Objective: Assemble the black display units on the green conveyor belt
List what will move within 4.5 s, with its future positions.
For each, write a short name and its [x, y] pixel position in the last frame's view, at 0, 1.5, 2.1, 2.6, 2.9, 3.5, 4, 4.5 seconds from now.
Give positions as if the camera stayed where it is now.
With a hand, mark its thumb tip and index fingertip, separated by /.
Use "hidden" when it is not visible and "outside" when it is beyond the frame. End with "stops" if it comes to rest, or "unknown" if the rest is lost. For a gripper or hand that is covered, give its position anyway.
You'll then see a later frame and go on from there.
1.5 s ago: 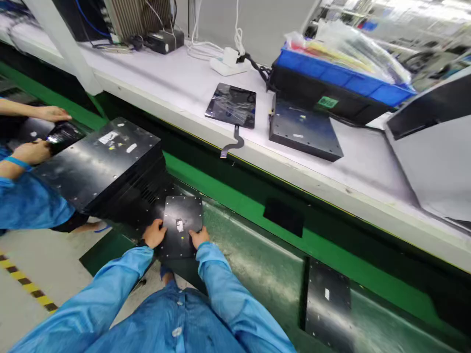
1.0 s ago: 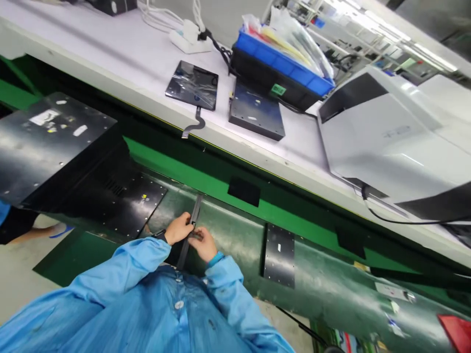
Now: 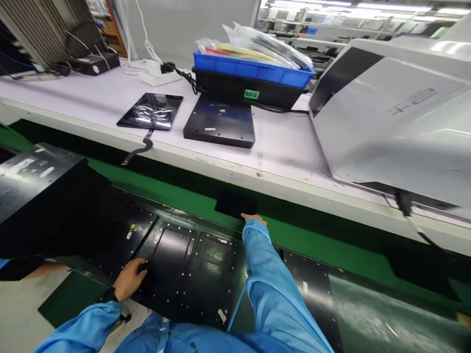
black hinged metal fixture: [188, 275] [187, 264] stops
black glossy display panel: hidden [193, 306] [200, 288] [206, 273] [209, 266] [209, 271] [208, 279] [210, 273]
left hand: [144, 268]/[145, 261] [189, 312]/[194, 300] [201, 279]/[201, 275] [207, 270]/[203, 271] [190, 283]/[187, 273] [196, 255]/[193, 255] [204, 237]/[199, 235] [195, 260]/[190, 257]

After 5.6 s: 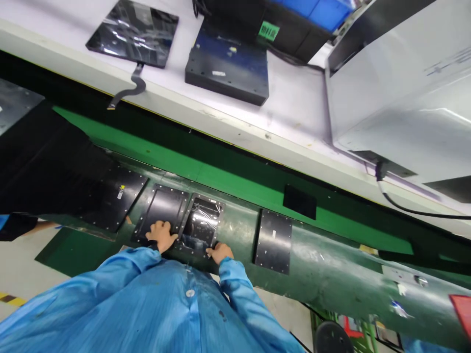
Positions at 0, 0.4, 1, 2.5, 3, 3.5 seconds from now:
black hinged metal fixture: [183, 224] [179, 224] [204, 231] [255, 253] [248, 248] [248, 248]
black hinged metal fixture: [116, 199] [116, 199] [116, 199] [116, 199] [123, 194] [150, 210]
left hand: [175, 233]/[168, 228] [146, 217]/[142, 217] [187, 227]/[186, 223] [243, 269]/[242, 257] [124, 211]/[126, 206] [137, 206]/[138, 207]
right hand: [208, 249]/[214, 248] [207, 242]/[214, 231] [212, 233]/[219, 226] [261, 259]/[268, 254] unknown

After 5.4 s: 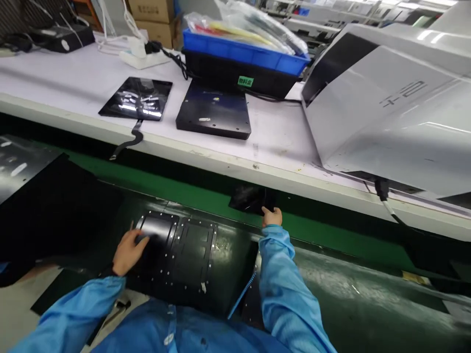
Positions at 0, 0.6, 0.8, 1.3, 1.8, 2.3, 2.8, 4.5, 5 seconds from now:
black glossy display panel: [252, 199] [186, 284] [191, 266] [188, 270] [190, 254] [191, 252] [193, 248] [192, 263] [192, 257]
left hand: [146, 237]/[144, 234] [176, 292]/[186, 279] [183, 273]/[185, 261] [186, 262]/[190, 257] [189, 249]/[190, 249] [187, 254]/[183, 250] [171, 275]/[171, 265] [188, 227]/[183, 229] [169, 279]/[166, 273]
right hand: [260, 207]/[265, 209] [203, 268]/[204, 261] [205, 262]/[206, 257] [206, 268]/[212, 252] [196, 291]/[194, 261] [194, 290]/[192, 261] [190, 283]/[192, 259] [210, 235]/[216, 241] [200, 292]/[208, 292]

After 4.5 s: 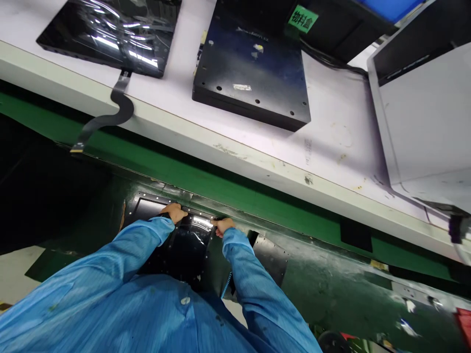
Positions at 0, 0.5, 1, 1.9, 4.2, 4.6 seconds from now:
left hand: [187, 212]/[181, 213] [167, 261]/[164, 254] [166, 264]/[165, 254] [131, 233]/[129, 231] outside outside
right hand: [210, 220]/[215, 226] [197, 272]/[204, 272] [196, 272]/[205, 266] [189, 259]/[198, 251] [148, 247]/[158, 234] outside

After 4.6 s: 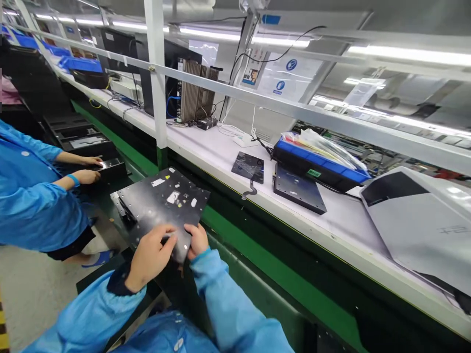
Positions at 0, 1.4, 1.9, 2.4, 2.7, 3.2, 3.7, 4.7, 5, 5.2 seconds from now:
black hinged metal fixture: [163, 208] [222, 294] stops
black display panel with ribbon cable: [248, 167] [248, 167] [250, 162] [253, 156] [247, 260] [265, 332] [249, 336] [237, 306] stops
left hand: [173, 237]/[174, 233] [200, 263]/[203, 259] [183, 275]/[183, 273] [176, 239]/[175, 237] [215, 264]/[207, 241] [257, 348]/[270, 325] outside/[263, 343] [240, 302]/[235, 307] [223, 311]/[219, 305] [214, 320]/[211, 310]

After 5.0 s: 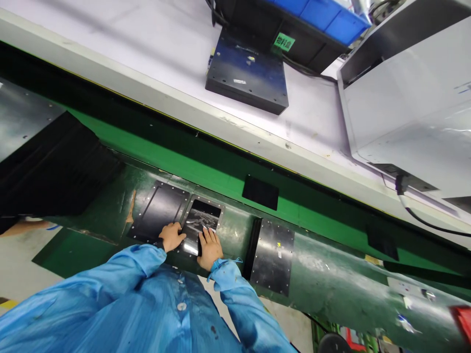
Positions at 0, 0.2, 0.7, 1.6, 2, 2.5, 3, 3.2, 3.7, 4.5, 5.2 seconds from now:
black hinged metal fixture: [182, 221] [182, 221] [182, 221] [182, 221] [182, 221] [182, 221] [182, 221] [182, 221] [177, 223] [198, 232] [253, 250]
black display panel with ribbon cable: [199, 226] [201, 224] [198, 228] [195, 234] [196, 236] [198, 228] [198, 228] [198, 228] [197, 225] hidden hidden
left hand: [185, 235]/[181, 232] [178, 243]/[176, 237] [176, 246]/[175, 240] [196, 200]/[190, 201] [196, 200]/[190, 201] [177, 242]/[172, 239] [176, 247]/[171, 242] [178, 248]/[172, 242] [147, 214]/[142, 212] [179, 231]/[178, 229] [231, 247]/[231, 247]
right hand: [199, 258]/[200, 232] [195, 251]/[199, 231] [204, 255]/[213, 236] [217, 211]/[221, 215] [215, 210]/[221, 215] [204, 250]/[210, 252] [201, 256]/[208, 256] [201, 257]/[208, 256] [200, 246]/[207, 244] [211, 230]/[212, 226] [270, 254]/[277, 250]

